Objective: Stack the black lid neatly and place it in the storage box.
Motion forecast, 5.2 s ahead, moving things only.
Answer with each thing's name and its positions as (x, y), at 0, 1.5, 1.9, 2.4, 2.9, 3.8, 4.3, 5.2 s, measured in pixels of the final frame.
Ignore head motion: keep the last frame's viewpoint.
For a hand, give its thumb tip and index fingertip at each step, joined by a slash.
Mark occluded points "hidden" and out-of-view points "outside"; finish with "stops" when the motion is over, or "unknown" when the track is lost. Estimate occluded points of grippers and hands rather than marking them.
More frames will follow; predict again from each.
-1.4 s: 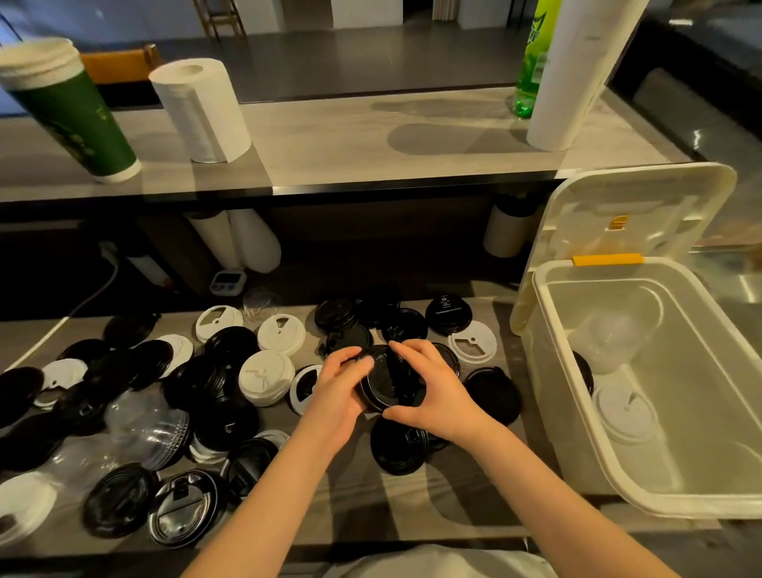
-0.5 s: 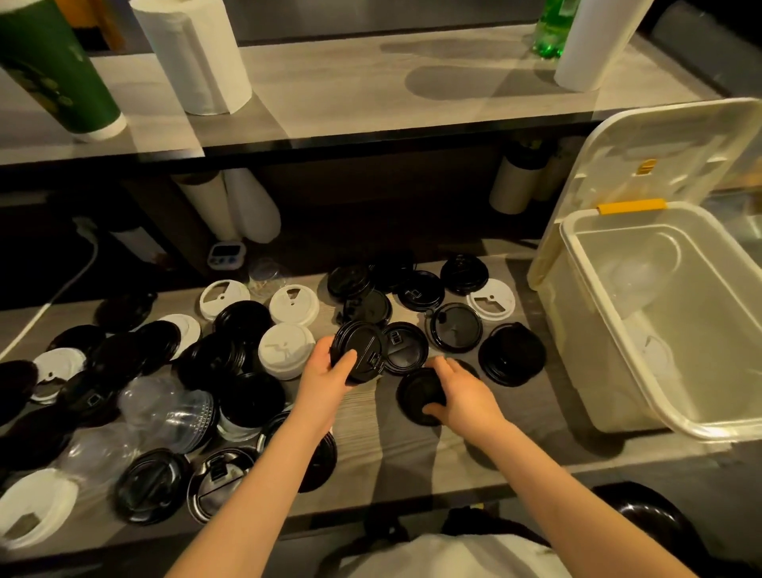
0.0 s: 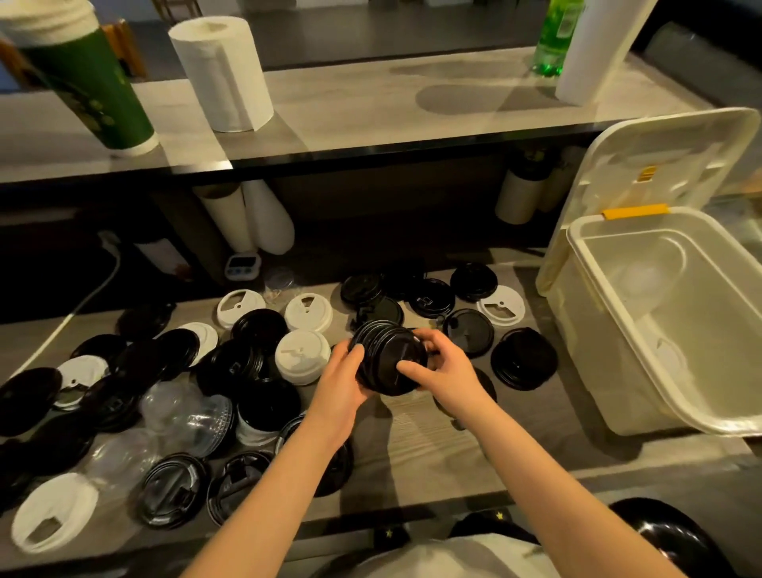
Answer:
stack of black flip-tab lids: (374, 350) (415, 335) (546, 275) (628, 246) (625, 248) (622, 262) (652, 261) (641, 399)
black flip-tab lid: (396, 360) (413, 330) (543, 273) (626, 245) (622, 246) (621, 260) (651, 259) (640, 398)
black lid with stopper: (474, 393) (483, 340) (637, 271) (624, 316) (592, 325) (603, 328) (607, 322) (607, 322)
left hand: (366, 346)/(377, 335) (403, 331)/(391, 312) (523, 273)/(514, 250) (605, 247)/(594, 231) (599, 250)/(590, 230) (601, 263)/(583, 246) (629, 258)/(610, 240) (652, 328)/(619, 274)
right hand: (397, 364)/(408, 335) (466, 357)/(485, 308) (614, 289)/(638, 240) (633, 333)/(616, 286) (598, 336)/(582, 301) (617, 341)/(601, 317) (680, 235)/(662, 221) (632, 394)/(598, 378)

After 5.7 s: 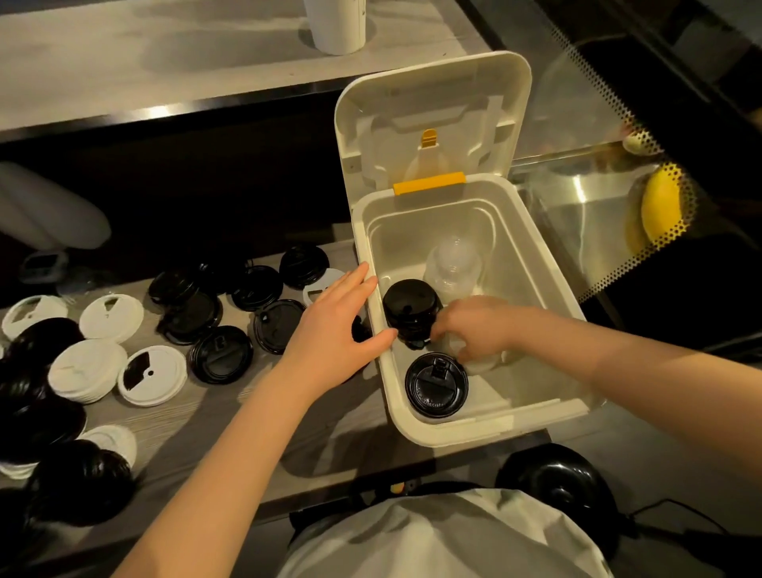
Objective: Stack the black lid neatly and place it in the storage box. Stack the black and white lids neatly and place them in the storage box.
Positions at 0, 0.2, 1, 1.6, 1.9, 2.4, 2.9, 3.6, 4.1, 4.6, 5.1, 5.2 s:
black flip-tab lid: (256, 287) (256, 287) (256, 287) (256, 287) (253, 285) (246, 309) (219, 273) (404, 263) (425, 262) stops
white cup lid: (323, 287) (323, 287) (323, 287) (323, 287) (318, 292) (321, 306) (292, 274) (477, 291) (469, 329) (464, 330) stops
left hand: (397, 326)/(379, 263) (396, 327)/(379, 264) (345, 301)/(326, 249) (231, 305)/(228, 281) (245, 297)/(255, 256) (250, 326)/(247, 284) (234, 293)/(207, 239) (421, 291)/(400, 222) (443, 288)/(419, 224) stops
right hand: (453, 358)/(428, 343) (468, 356)/(437, 328) (379, 242)/(378, 220) (298, 287)/(310, 267) (304, 298)/(328, 260) (302, 320)/(320, 276) (275, 272)/(305, 241) (463, 294)/(482, 248) (468, 325)/(469, 302) (465, 346)/(460, 312) (463, 354)/(444, 309) (462, 349)/(450, 299)

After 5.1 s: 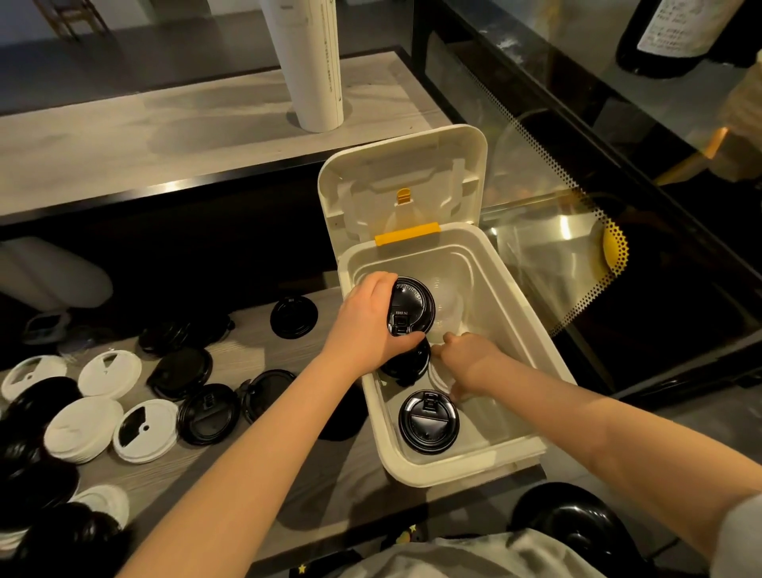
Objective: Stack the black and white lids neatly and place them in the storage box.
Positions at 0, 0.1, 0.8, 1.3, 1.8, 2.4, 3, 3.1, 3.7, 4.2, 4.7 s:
black flip-tab lid: (406, 307) (406, 307) (427, 354) (430, 425) stops
black lid with stopper: (269, 396) (269, 396) (269, 396) (269, 396) (269, 396) (269, 396) (258, 373) (242, 366) (215, 387) (215, 385) (213, 380)
black lid with stopper: (344, 412) (344, 412) (344, 412) (344, 412) (344, 412) (344, 412) (325, 376) (309, 361) (251, 378) (239, 378) (238, 372)
black flip-tab lid: hidden hidden hidden hidden hidden hidden (287, 433) (287, 433) (287, 433) (324, 414) (291, 376)
left hand: (423, 330)/(397, 270) (422, 328)/(396, 268) (409, 357)/(391, 292) (388, 368)/(372, 312) (384, 364)/(367, 307) (257, 401)/(244, 366) (266, 399)/(243, 347) (256, 390)/(228, 339) (211, 372)/(220, 346) (202, 382)/(194, 351) (203, 370)/(197, 345)
right hand: (452, 391)/(431, 348) (451, 387)/(436, 338) (422, 340)/(424, 324) (419, 412)/(409, 393) (408, 352)/(404, 339) (277, 368)/(279, 342) (277, 406)/(318, 341) (254, 392)/(296, 328) (210, 423)/(213, 335) (297, 434)/(319, 372) (265, 401)/(301, 346)

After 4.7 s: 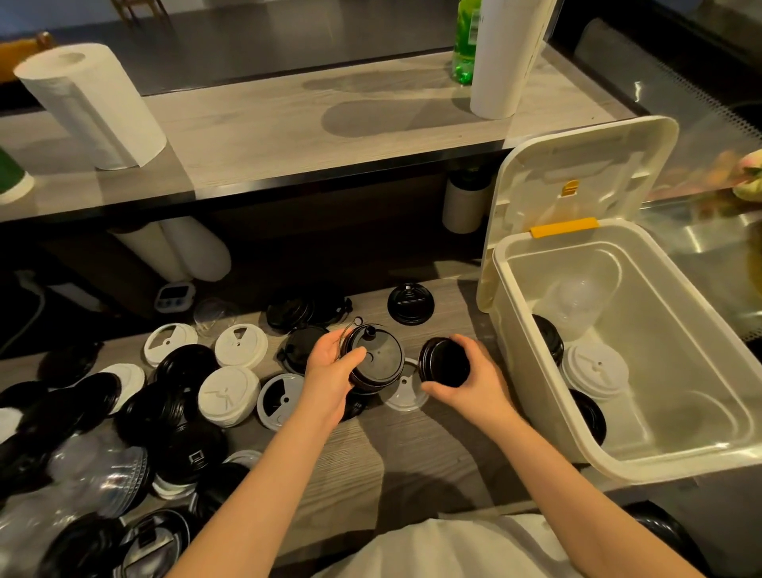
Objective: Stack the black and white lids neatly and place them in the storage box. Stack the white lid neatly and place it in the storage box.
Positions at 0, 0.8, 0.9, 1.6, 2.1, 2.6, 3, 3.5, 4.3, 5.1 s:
black lid with stopper: (371, 360) (418, 314) (449, 300) (563, 285) (581, 284) (605, 290) (543, 337) (549, 342) (580, 357) (580, 357)
black lid with stopper: (373, 354) (416, 310) (445, 295) (543, 283) (562, 281) (596, 288) (538, 333) (546, 339) (556, 348) (556, 348)
black flip-tab lid: (444, 362) (528, 287) (573, 289) (572, 426) stops
left hand: (364, 349)/(355, 324) (405, 305)/(399, 274) (435, 289)/(428, 255) (530, 273)/(539, 243) (547, 272)/(550, 241) (561, 269)/(559, 234) (535, 310)/(519, 266) (536, 313)/(521, 269) (432, 336)/(416, 304) (293, 430)/(274, 370)
right hand: (421, 385)/(447, 334) (499, 317)/(542, 250) (539, 316)/(586, 255) (597, 445)/(535, 395) (576, 344)/(562, 323) (610, 285)/(617, 269) (542, 319)/(554, 315) (541, 345)/(524, 301) (526, 291)/(520, 270) (389, 394)/(414, 361)

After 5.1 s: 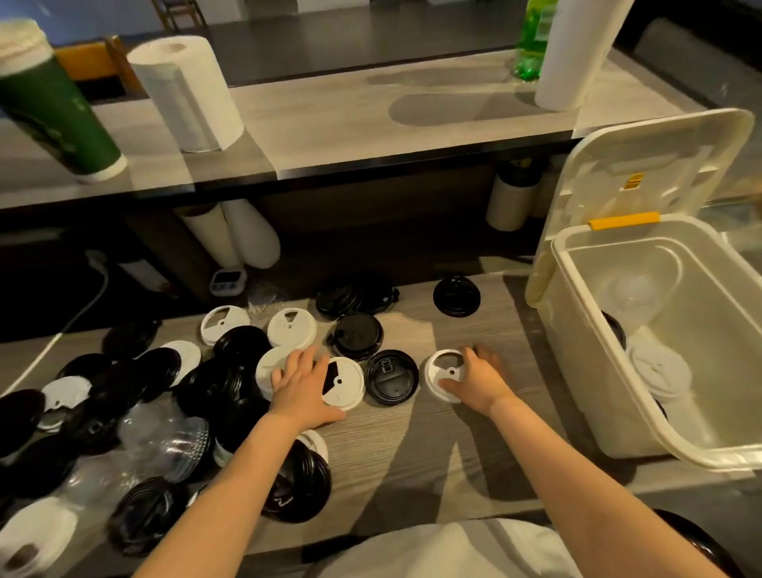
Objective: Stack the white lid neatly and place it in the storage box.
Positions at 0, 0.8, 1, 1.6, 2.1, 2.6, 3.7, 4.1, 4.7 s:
white cup lid: (448, 374) (403, 327) (373, 332) (361, 341) (304, 333) (323, 333) (688, 292) (695, 297) (683, 294)
white lid with dark opening: (338, 383) (363, 345) (366, 346) (375, 350) (313, 340) (330, 339) (621, 301) (632, 304) (644, 300)
black flip-tab lid: (391, 377) (391, 377) (391, 377) (391, 377) (385, 376) (401, 347) (660, 385) (649, 418) (654, 413)
left hand: (347, 409)/(328, 352) (379, 374)/(345, 315) (388, 375)/(357, 310) (366, 354)/(361, 319) (305, 346)/(299, 326) (320, 343)/(314, 320) (593, 307)/(600, 271) (608, 309)/(611, 274) (619, 294)/(607, 275)
right hand: (438, 381)/(461, 352) (415, 321)/(416, 305) (387, 323)/(386, 308) (383, 331)/(377, 307) (375, 394)/(382, 341) (404, 359)/(407, 335) (654, 378)/(629, 353) (639, 399)/(608, 384) (678, 294)/(677, 237)

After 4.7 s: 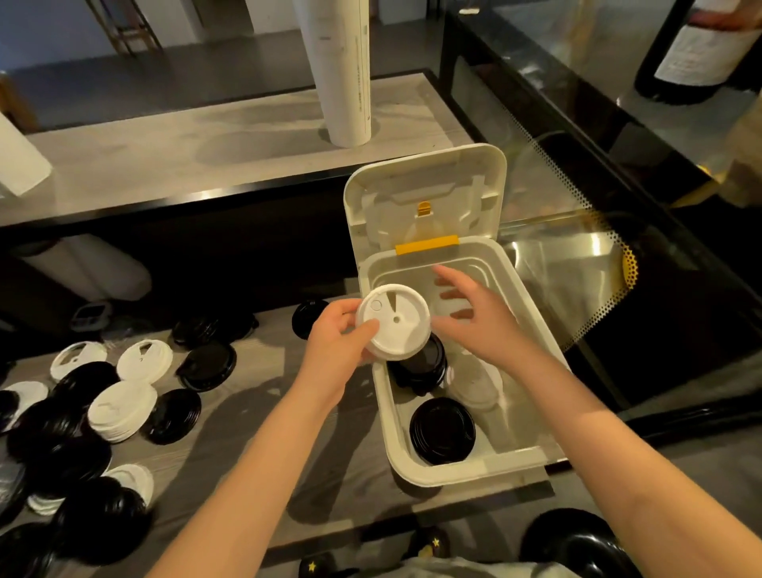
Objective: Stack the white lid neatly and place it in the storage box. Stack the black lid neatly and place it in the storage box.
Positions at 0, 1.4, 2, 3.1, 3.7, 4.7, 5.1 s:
white cup lid: (393, 321) (464, 380) stops
white lid with dark opening: (393, 324) (464, 382) stops
black lid with stopper: (207, 366) (207, 366) (207, 366) (210, 360) (199, 346) (382, 298) (386, 303)
black flip-tab lid: (310, 318) (310, 318) (310, 318) (308, 317) (262, 314) (430, 433) (431, 435)
left hand: (374, 319)/(368, 301) (399, 352)/(392, 318) (314, 347)/(307, 312) (219, 372)/(189, 341) (209, 363)/(180, 325) (391, 327)/(367, 260) (397, 330)/(371, 264)
right hand: (426, 317)/(430, 263) (470, 407)/(452, 351) (366, 308)/(373, 281) (294, 327)/(335, 296) (241, 333)/(281, 290) (444, 452)/(410, 394) (416, 461)/(416, 396)

